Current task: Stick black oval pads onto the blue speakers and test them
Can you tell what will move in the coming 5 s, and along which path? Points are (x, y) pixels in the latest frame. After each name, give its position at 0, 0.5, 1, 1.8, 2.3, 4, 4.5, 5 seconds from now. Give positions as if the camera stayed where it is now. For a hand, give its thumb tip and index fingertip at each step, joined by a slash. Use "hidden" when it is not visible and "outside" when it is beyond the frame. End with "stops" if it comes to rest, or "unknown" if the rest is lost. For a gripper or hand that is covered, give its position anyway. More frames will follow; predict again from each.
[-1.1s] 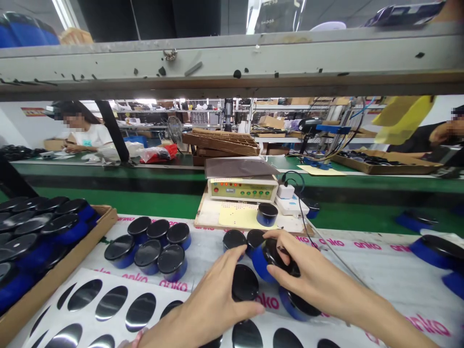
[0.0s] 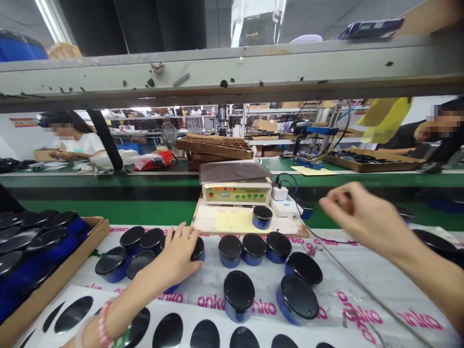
blue speaker with black top: (230, 250) (227, 248) (241, 244) stops
blue speaker with black top: (254, 248) (255, 257) (264, 266) (271, 270) stops
blue speaker with black top: (239, 295) (239, 295) (239, 292) (251, 294) hidden (250, 287) (250, 287) (254, 294)
blue speaker with black top: (298, 300) (298, 300) (298, 300) (292, 295) (290, 300) (186, 276) stops
blue speaker with black top: hidden hidden hidden hidden hidden (372, 214) (357, 218) outside
black test cable with plug: (347, 200) (257, 254) (282, 262) (317, 280) (314, 288) (398, 228) (357, 207) (460, 277)
left hand: (201, 259)/(208, 232) (229, 259)/(239, 230) (246, 323)/(239, 265) (258, 306)/(251, 269) outside/(311, 286) unknown
right hand: (314, 203)/(327, 207) (259, 268)/(259, 262) (276, 273)/(280, 274) (299, 319)/(287, 293) (295, 301)/(293, 292) (394, 224)/(405, 217) (346, 210)/(353, 209) (426, 271)/(456, 282)

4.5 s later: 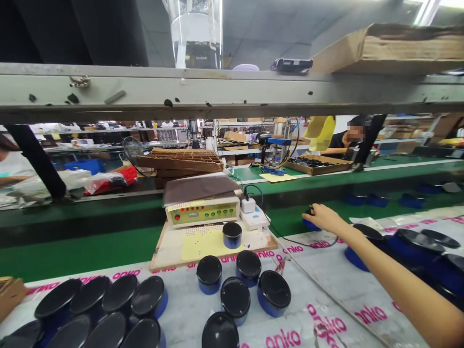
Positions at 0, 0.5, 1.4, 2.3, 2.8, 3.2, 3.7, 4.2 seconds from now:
blue speaker with black top: (210, 274) (210, 274) (208, 268) (222, 275) (223, 277) (222, 282) (210, 272) (200, 264)
blue speaker with black top: (220, 333) (222, 340) (277, 327) stops
blue speaker with black top: (273, 292) (273, 292) hidden hidden (278, 272) (268, 262) (226, 267) outside
blue speaker with black top: (312, 220) (391, 271) hidden hidden hidden hidden hidden (272, 265)
black test cable with plug: (312, 210) (386, 267) (255, 254) (253, 265) (276, 264) (289, 249) (249, 246) (261, 222)
right hand: (304, 214)/(309, 212) (365, 266)/(385, 272) (254, 273)/(256, 264) (257, 281)/(256, 272) (281, 282)/(272, 267) (274, 272)/(268, 251) (226, 252)/(239, 253) (242, 224)/(248, 221)

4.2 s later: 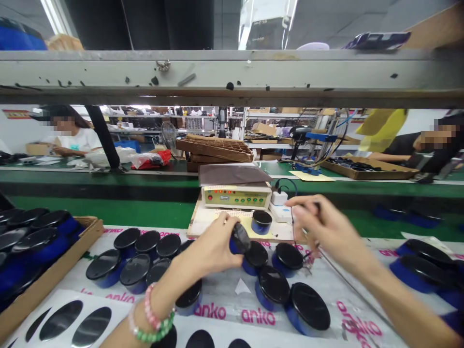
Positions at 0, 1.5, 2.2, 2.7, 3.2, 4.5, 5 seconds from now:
blue speaker with black top: (239, 239) (213, 249) stops
blue speaker with black top: (273, 288) (296, 297) (299, 315) (299, 315) (299, 315) (297, 274) hidden
blue speaker with black top: (307, 309) (314, 290) (320, 295) stops
blue speaker with black top: (254, 257) (254, 257) (276, 250) (265, 276) (219, 291) hidden hidden
blue speaker with black top: hidden hidden hidden hidden hidden (435, 261) (346, 306)
black test cable with plug: (312, 211) (340, 273) (278, 244) (268, 262) (345, 244) (412, 263) (389, 295)
left hand: (238, 256)/(245, 225) (291, 330)/(286, 268) (285, 304)/(262, 252) (267, 296)/(262, 244) (206, 342)/(228, 269) (284, 285)/(291, 253) (322, 254)/(335, 262)
right hand: (293, 208)/(294, 209) (331, 312)/(320, 308) (272, 254)/(278, 250) (261, 277)/(266, 269) (327, 245)/(325, 240) (391, 255)/(401, 254) (363, 324)/(367, 296)

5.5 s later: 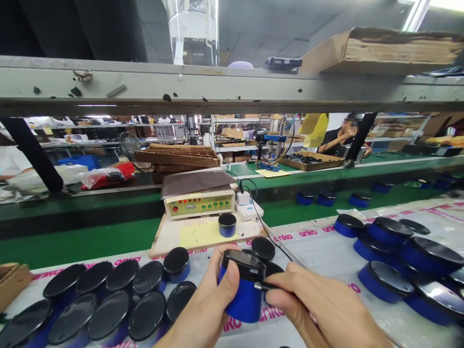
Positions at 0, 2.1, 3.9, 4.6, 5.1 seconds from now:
blue speaker with black top: (243, 287) (222, 267) (223, 264) (221, 255) (201, 238)
black test cable with plug: (265, 286) (311, 289) (259, 272) (252, 261) (270, 238)
left hand: (237, 258)/(241, 253) (233, 296)/(235, 246) (232, 292)/(217, 237) (215, 270)/(238, 280) (202, 256)/(208, 214)
right hand: (278, 293)/(267, 287) (311, 278)/(305, 275) (252, 270)/(259, 286) (251, 260)/(239, 266) (275, 247)/(273, 248)

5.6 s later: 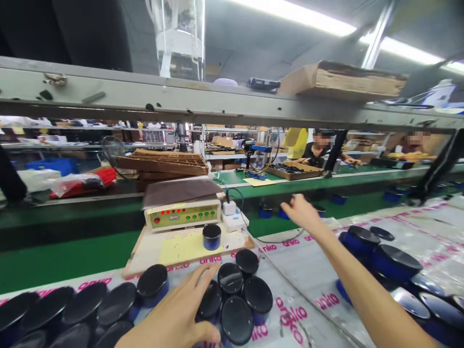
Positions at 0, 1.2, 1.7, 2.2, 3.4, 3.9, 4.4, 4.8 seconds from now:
blue speaker with black top: (230, 280) (230, 280) (230, 280) (230, 280) hidden hidden (208, 298) (203, 288)
blue speaker with black top: (257, 298) (257, 298) (257, 298) hidden (234, 274) (194, 269) outside outside
blue speaker with black top: (209, 302) (209, 302) (213, 302) (213, 300) (214, 303) (188, 320) (145, 347) (145, 347)
blue speaker with black top: hidden (312, 242) (297, 246) stops
black test cable with plug: (294, 199) (312, 236) (300, 233) hidden (258, 261) (206, 254) (204, 299) (200, 286)
left hand: (207, 325)/(218, 262) (216, 337)/(216, 274) (209, 333)/(216, 274) (213, 328)/(219, 272) (216, 336)/(221, 268) (208, 286)/(205, 247) outside (63, 285)/(67, 270)
right hand: (285, 199)/(289, 199) (302, 239)/(312, 239) (293, 239)/(303, 239) unknown

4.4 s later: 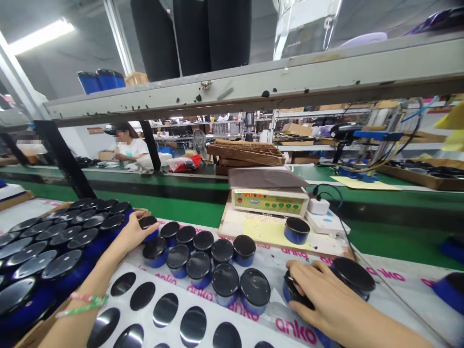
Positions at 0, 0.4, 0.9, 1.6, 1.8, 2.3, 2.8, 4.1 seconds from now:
blue speaker with black top: (297, 287) (295, 276) (328, 284) (337, 272) (331, 280) (269, 258) stops
blue speaker with black top: (342, 333) (342, 333) (342, 333) (342, 333) (342, 333) (342, 333) (353, 309) (345, 314)
blue speaker with black top: hidden hidden (418, 320) outside outside outside (410, 318) (399, 331)
black test cable with plug: (298, 286) (297, 272) (419, 314) (380, 281) (372, 283) outside (410, 313) outside
left hand: (159, 220)/(149, 212) (200, 224)/(198, 216) (297, 286)/(312, 263) (359, 305)/(366, 272) (357, 310)/(378, 280) (269, 274)/(275, 251) outside/(358, 305) (388, 299)/(363, 274)
right hand: (292, 296)/(298, 296) (292, 284)/(299, 285) (389, 315)/(410, 322) (349, 283)/(328, 252) (339, 282)/(323, 257) (432, 281)/(442, 278) (391, 329)/(411, 329) outside

